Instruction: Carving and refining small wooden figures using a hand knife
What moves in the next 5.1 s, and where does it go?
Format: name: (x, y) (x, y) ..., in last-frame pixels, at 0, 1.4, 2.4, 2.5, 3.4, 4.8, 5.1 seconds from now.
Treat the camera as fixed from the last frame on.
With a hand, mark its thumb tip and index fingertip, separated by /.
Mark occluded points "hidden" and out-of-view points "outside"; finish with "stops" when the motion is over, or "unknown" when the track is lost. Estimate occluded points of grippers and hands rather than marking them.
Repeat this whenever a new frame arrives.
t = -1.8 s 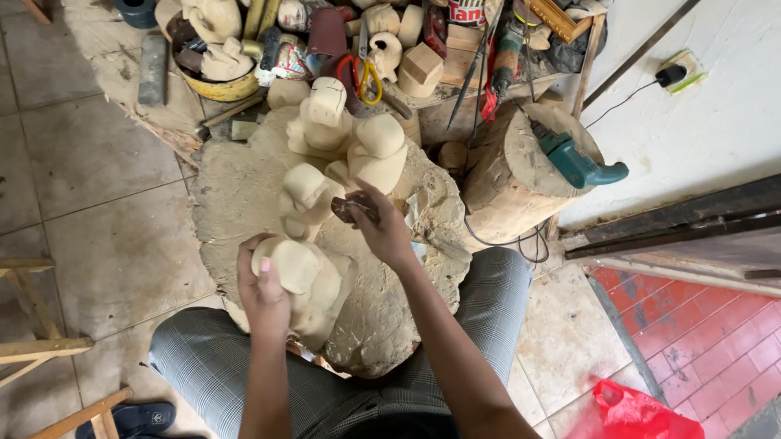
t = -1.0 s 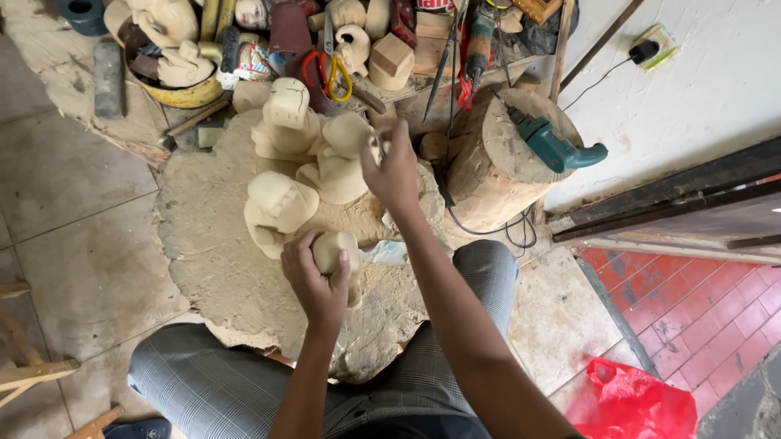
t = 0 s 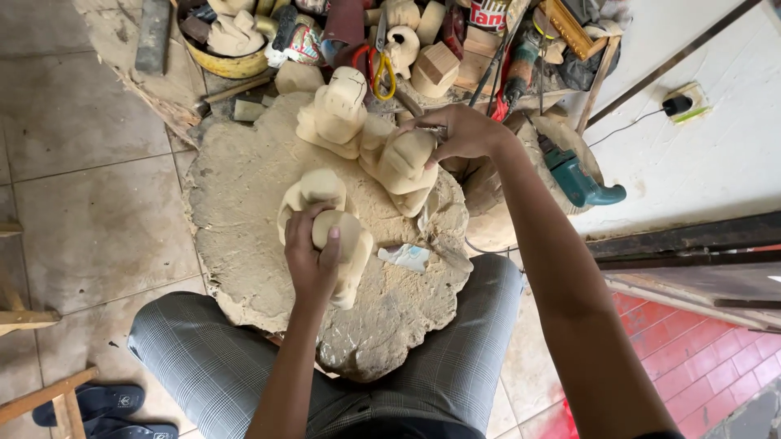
pale wooden figure with smooth blocky head: (343, 250) (359, 258) (359, 258) (359, 258) (372, 251) stops
small pale wooden figure with rounded head: (314, 198) (327, 174) (314, 168) stops
dark red sandpaper piece with pale backing: (430, 130) (439, 153) (456, 180) (459, 196) (402, 245) (393, 245) (392, 243)
left hand: (337, 228)/(331, 209) (323, 166)/(307, 135) (318, 158)/(302, 123) (318, 162)/(301, 122) (366, 237)/(376, 222) stops
right hand: (427, 167)/(405, 126) (415, 165)/(425, 127) (468, 156)/(469, 154) (466, 172)/(466, 176) (400, 222)/(394, 230) (392, 237)/(386, 241) (393, 239)/(387, 248)

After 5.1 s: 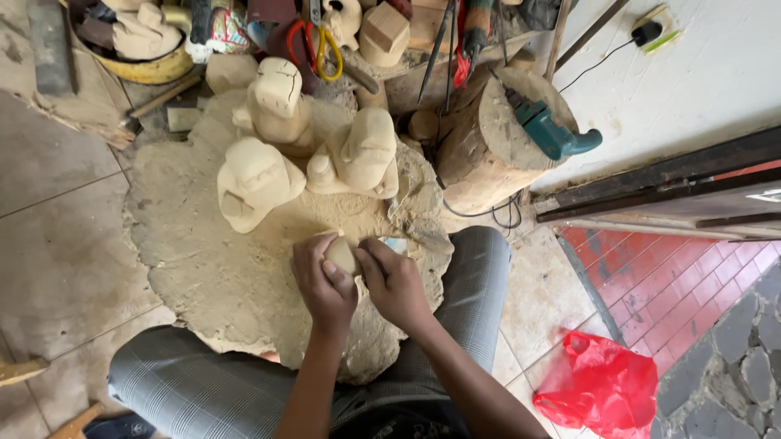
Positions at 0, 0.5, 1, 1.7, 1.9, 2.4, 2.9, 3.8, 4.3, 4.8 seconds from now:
pale wooden figure with smooth blocky head: (340, 257) (344, 256) (342, 258) (344, 257) (345, 255) (343, 254) (346, 255) (343, 253) (350, 257) (304, 264)
dark red sandpaper piece with pale backing: (359, 255) (360, 241) (365, 259) (371, 260) (366, 242) (369, 253) (373, 255) (371, 243) (378, 228) (386, 247)
left hand: (330, 262)/(338, 234) (329, 260)/(341, 234) (328, 262)/(340, 235) (332, 262)/(343, 233) (331, 259)/(344, 233) (330, 259)/(343, 231) (333, 259)/(343, 233) (332, 257)/(344, 234) (329, 256)/(344, 235) (244, 237)/(270, 224)
right hand: (359, 251)/(355, 260) (351, 228)/(349, 228) (362, 250)/(356, 265) (360, 255)/(356, 269) (352, 231)/(350, 231) (358, 243)/(358, 256) (362, 251)/(363, 267) (354, 228)/(353, 231) (355, 191)/(354, 209) (396, 232)/(393, 229)

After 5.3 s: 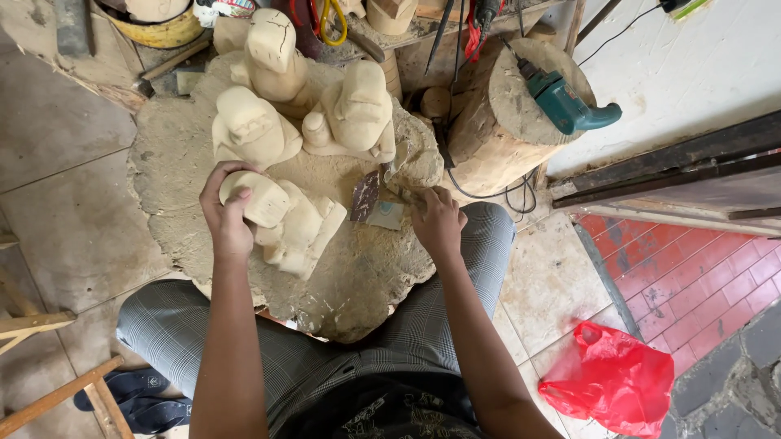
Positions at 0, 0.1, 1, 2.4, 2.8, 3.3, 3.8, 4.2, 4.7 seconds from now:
pale wooden figure with smooth blocky head: (286, 218) (285, 216) (289, 215) (307, 204) (305, 199) stops
dark red sandpaper piece with pale backing: (365, 196) (365, 196) (365, 196) (365, 178) (327, 179) (320, 166) (323, 167) (322, 181) (323, 177)
carving knife with wooden handle: (408, 196) (408, 197) (381, 196) (379, 203) stops
left hand: (246, 189)/(248, 172) (240, 191)/(248, 169) (222, 191)/(255, 178) (314, 186)/(297, 173) (301, 183)/(299, 173) stops
right hand: (413, 211)/(419, 195) (409, 213)/(416, 197) (398, 200)/(387, 192) (382, 184)/(381, 177) (320, 171)/(329, 179) (312, 155)/(320, 166) (315, 162)/(323, 176) (317, 174)/(323, 185) (319, 170)/(325, 183)

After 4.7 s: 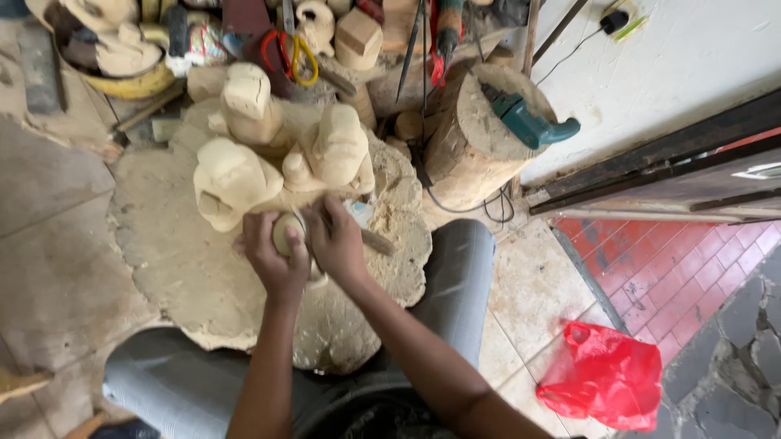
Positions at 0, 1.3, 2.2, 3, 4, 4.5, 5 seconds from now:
pale wooden figure with smooth blocky head: (292, 238) (297, 252) (276, 251) (133, 254) (164, 200) (162, 203) (163, 215)
pale wooden figure with cracked head: (248, 107) (248, 107) (248, 107) (248, 107) (240, 99) (235, 51) (310, 187)
dark red sandpaper piece with pale backing: (310, 219) (360, 217) stops
left hand: (292, 225)/(286, 218) (302, 231)/(296, 223) (301, 269)/(268, 215) (113, 239)/(62, 228) (190, 196)/(115, 200) (190, 205)/(133, 204) (230, 229)/(160, 226)
right hand: (304, 211)/(311, 222) (370, 207)/(375, 201) (289, 274)/(285, 223) (213, 180)/(198, 156) (231, 115)/(219, 70) (248, 66)/outside (325, 195)/(340, 129)

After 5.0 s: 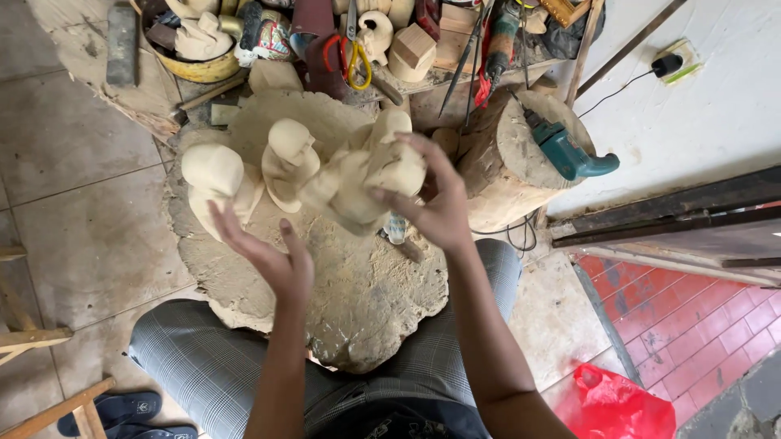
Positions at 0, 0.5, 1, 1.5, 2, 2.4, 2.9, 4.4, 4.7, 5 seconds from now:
pale wooden figure with cracked head: (365, 183) (338, 213) (338, 213) (338, 213) (333, 218) (324, 233) (305, 231) (302, 238) (317, 241) (319, 235)
left hand: (284, 211)/(224, 199) (328, 208)/(333, 185) (330, 213)/(324, 186) (337, 199)/(329, 183) (325, 209)/(327, 191) (310, 225)/(320, 199) (303, 207)/(308, 206) (275, 231)/(268, 222) (261, 225)/(290, 218) (284, 218)/(296, 208)
right hand: (380, 192)/(405, 132) (329, 230)/(344, 182) (328, 238)/(347, 205) (326, 238)/(348, 214) (340, 241)/(329, 197) (336, 209)/(322, 206) (327, 213)/(303, 202) (388, 236)/(398, 221) (403, 230)/(404, 229) (394, 235)/(402, 230)

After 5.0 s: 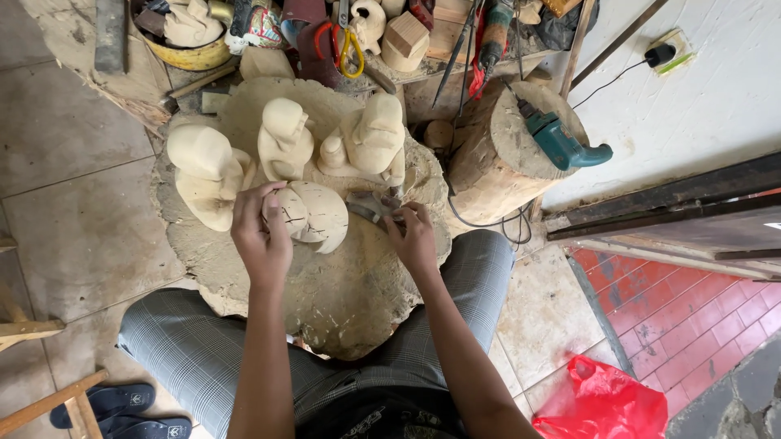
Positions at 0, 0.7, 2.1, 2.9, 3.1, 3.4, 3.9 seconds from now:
pale wooden figure with cracked head: (306, 216) (330, 198) (296, 214) stops
dark red sandpaper piece with pale backing: (389, 206) (391, 197) (350, 187) (342, 178) (351, 186) stops
left hand: (269, 197)/(283, 187) (346, 214)/(321, 153) (336, 220)/(315, 202) (346, 225)/(317, 204) stops
right hand: (385, 221)/(393, 216) (393, 188)/(384, 189) (353, 197)/(349, 199) (346, 196)/(336, 177) (350, 198)/(342, 195) (352, 202)/(342, 196) (357, 206)/(345, 190)

